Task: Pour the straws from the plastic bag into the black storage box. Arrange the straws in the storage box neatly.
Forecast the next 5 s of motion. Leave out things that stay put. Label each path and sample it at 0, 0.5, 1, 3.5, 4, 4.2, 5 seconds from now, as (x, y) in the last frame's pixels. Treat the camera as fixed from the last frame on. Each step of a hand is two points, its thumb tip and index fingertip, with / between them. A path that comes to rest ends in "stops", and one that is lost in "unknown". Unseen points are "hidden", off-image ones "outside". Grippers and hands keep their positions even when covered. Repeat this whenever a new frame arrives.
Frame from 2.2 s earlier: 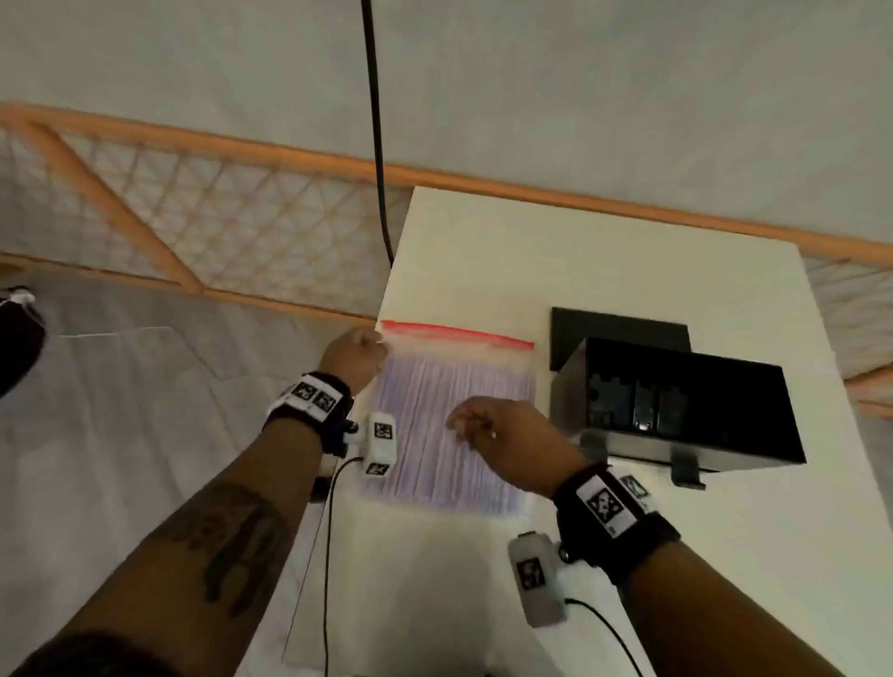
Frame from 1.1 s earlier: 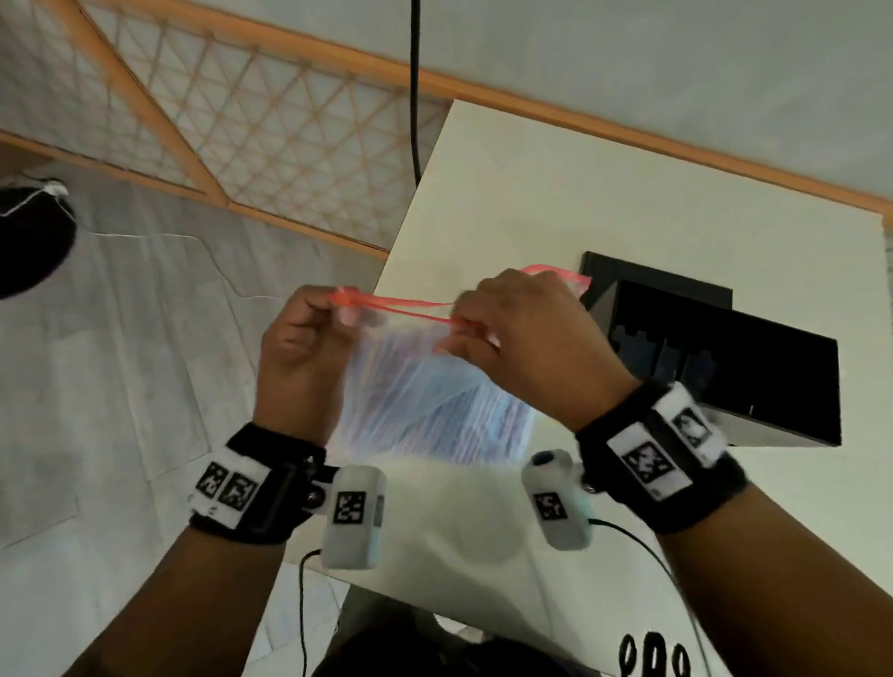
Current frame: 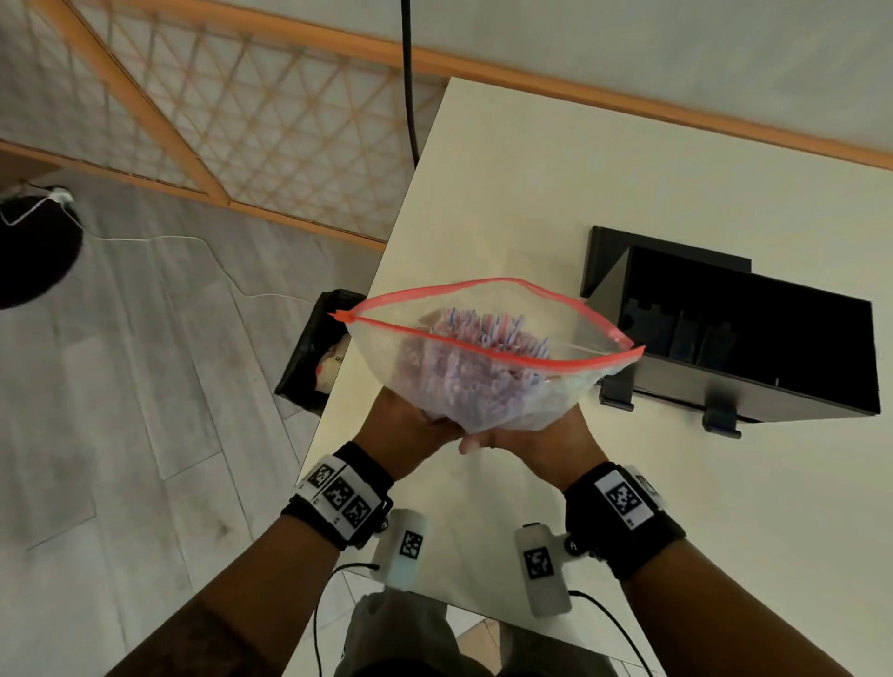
clear plastic bag with red zipper: (486, 363) (472, 395) (492, 381) hidden hidden (713, 258) (537, 366)
bundle of striped straws: (477, 370) (480, 369) (506, 344) hidden (742, 320) stops
left hand: (481, 418)/(468, 387) (480, 464)/(459, 401) (509, 485)/(488, 435) unknown
right hand: (465, 449)/(476, 397) (462, 431)/(482, 401) (458, 426)/(472, 396) unknown

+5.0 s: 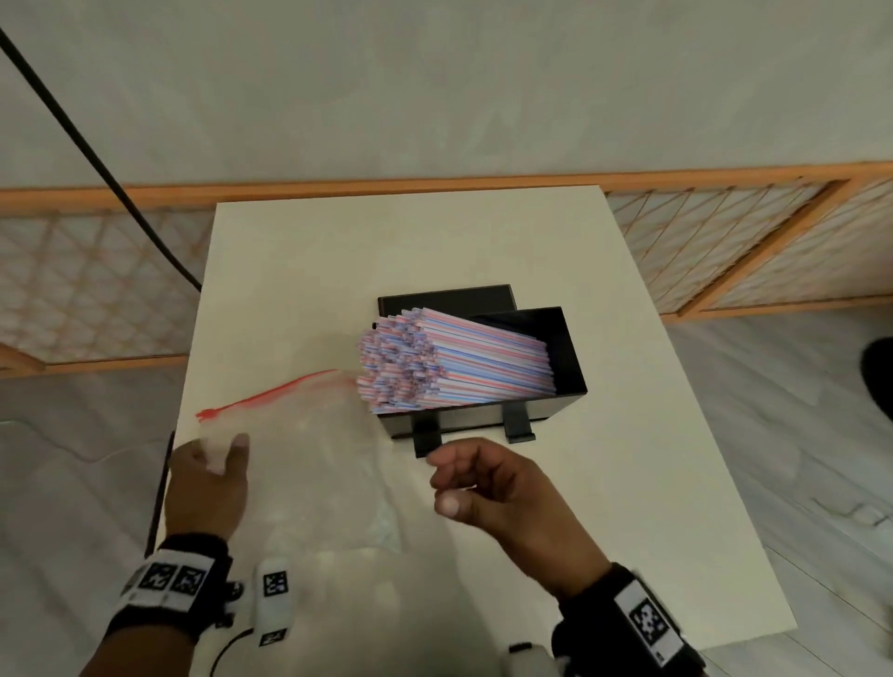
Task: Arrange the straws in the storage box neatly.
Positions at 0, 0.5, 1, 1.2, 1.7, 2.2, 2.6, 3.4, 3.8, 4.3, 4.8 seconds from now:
clear plastic bag with red zipper: (304, 468) (337, 447) stops
left hand: (240, 438)/(209, 449) (342, 346)/(339, 337) (389, 305)/(396, 303) (411, 310)/(412, 304) (428, 323)/(420, 319) (407, 323)/(401, 319) (429, 366)/(377, 330) (469, 388)/(389, 327) (468, 388)/(385, 326) (456, 382)/(383, 328) (462, 382)/(405, 327)
right hand: (437, 509)/(433, 469) (528, 332)/(517, 351) (463, 355)/(464, 306) (460, 391)/(459, 306) (464, 418)/(443, 326) (477, 419)/(435, 341) (475, 421)/(435, 344) (462, 422)/(427, 345) (460, 420)/(426, 344) stops

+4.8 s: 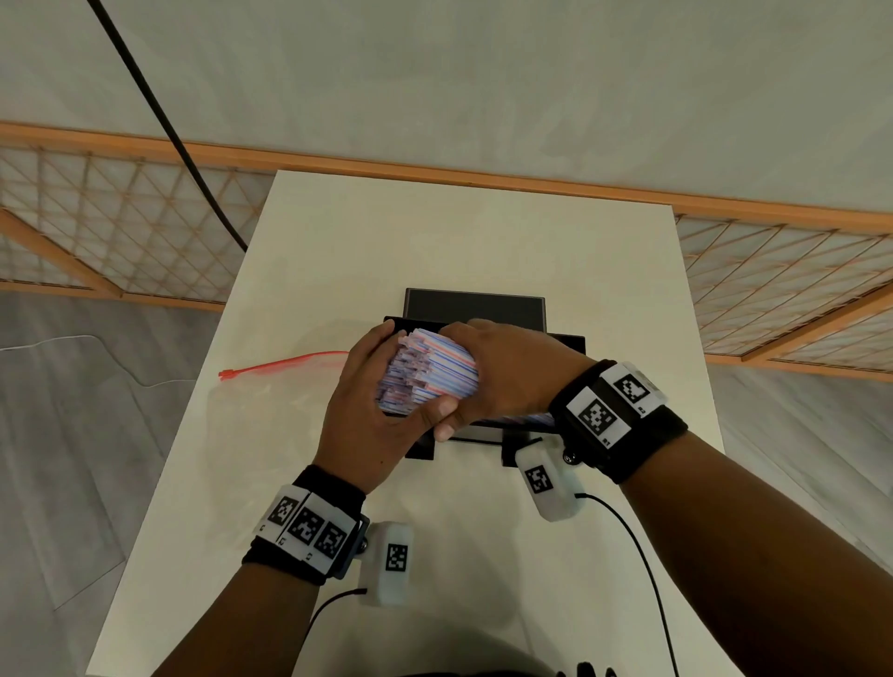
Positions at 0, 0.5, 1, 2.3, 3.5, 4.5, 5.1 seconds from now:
left hand: (450, 398)/(408, 329) (449, 398)/(394, 326) (444, 395)/(401, 333) (444, 388)/(403, 327) (430, 387)/(390, 328) (435, 386)/(378, 328) (444, 389)/(403, 338)
right hand: (439, 432)/(436, 349) (436, 435)/(431, 347) (450, 436)/(435, 367) (438, 434)/(422, 357) (433, 432)/(428, 360) (427, 439)/(422, 340) (432, 444)/(430, 367)

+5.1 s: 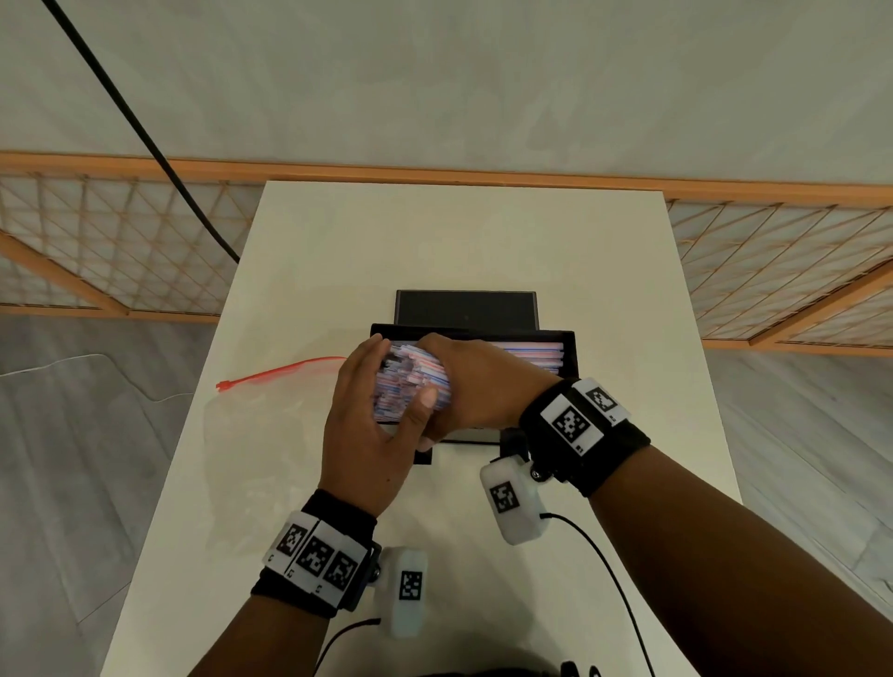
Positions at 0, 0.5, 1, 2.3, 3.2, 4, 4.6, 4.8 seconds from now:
bundle of striped straws: (435, 380) (423, 383) (419, 386) (461, 380) (468, 385) stops
left hand: (426, 388)/(387, 340) (416, 394)/(381, 343) (419, 400)/(371, 340) (422, 397)/(390, 349) (418, 403)/(371, 350) (420, 404)/(399, 367) (419, 399)/(395, 357) (414, 394)/(393, 347)
right hand: (421, 444)/(416, 367) (412, 433)/(416, 371) (410, 439)/(405, 374) (415, 440)/(411, 384) (399, 436)/(409, 347) (424, 459)/(428, 379) (416, 453)/(404, 399) (411, 450)/(393, 382)

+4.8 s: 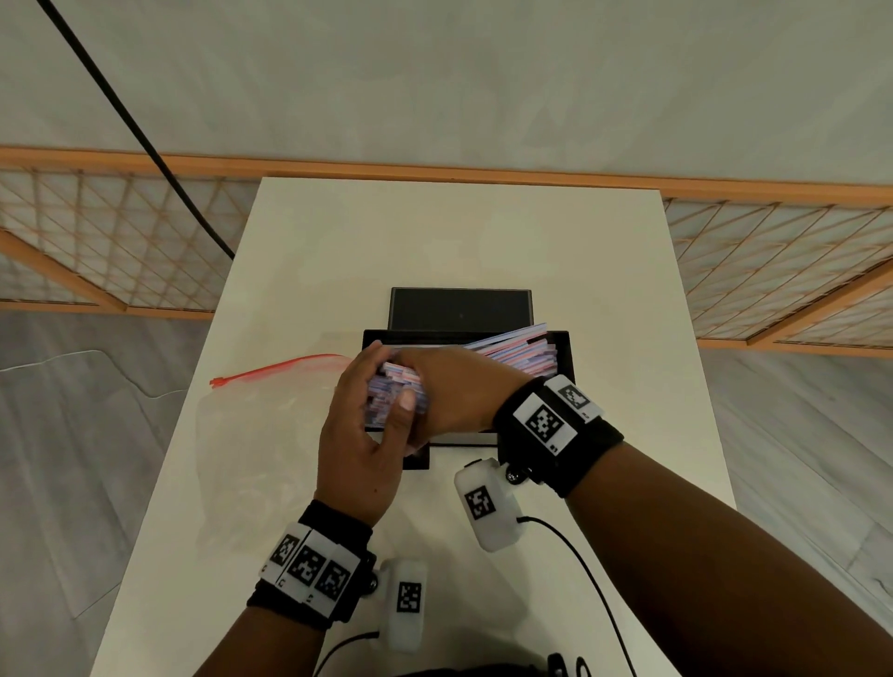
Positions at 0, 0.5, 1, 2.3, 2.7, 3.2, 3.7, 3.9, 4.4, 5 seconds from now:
left hand: (404, 392)/(384, 345) (401, 397)/(371, 348) (399, 400)/(361, 351) (399, 389)/(388, 344) (390, 386)/(388, 342) (383, 394)/(382, 351) (382, 399)/(381, 356) (377, 407)/(381, 358) (380, 401)/(381, 359) (398, 402)/(404, 374)
right hand: (402, 448)/(385, 380) (386, 438)/(384, 385) (384, 437)/(381, 373) (398, 439)/(388, 394) (395, 440)/(385, 391) (387, 453)/(381, 386) (395, 451)/(383, 381) (395, 448)/(385, 380) (389, 446)/(390, 369) (436, 401)/(434, 357)

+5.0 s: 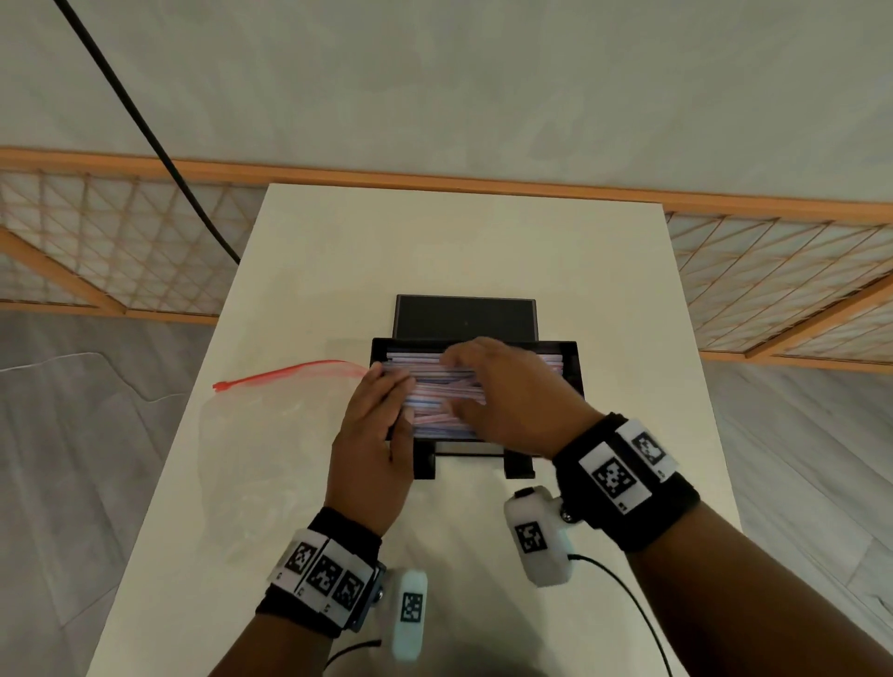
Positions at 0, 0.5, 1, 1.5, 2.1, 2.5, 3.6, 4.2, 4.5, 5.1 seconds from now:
bundle of striped straws: (460, 392) (459, 391) (456, 393) (459, 392) (465, 397) (474, 402) (478, 397) (479, 404) (474, 404) (474, 395)
left hand: (405, 409)/(411, 381) (403, 406)/(412, 382) (406, 408)/(414, 384) (407, 416)/(409, 392) (412, 418)/(413, 409) (424, 430)/(431, 371) (476, 411)/(447, 353) (421, 397)/(428, 382) (419, 434)/(431, 380) (427, 413)/(433, 360)
right hand: (444, 408)/(441, 364) (417, 435)/(449, 402) (420, 434)/(446, 417) (453, 427)/(437, 377) (465, 414)/(462, 360) (516, 433)/(512, 377) (486, 428)/(506, 357) (542, 394)/(529, 382) (522, 439)/(516, 391) (527, 417)/(516, 369)

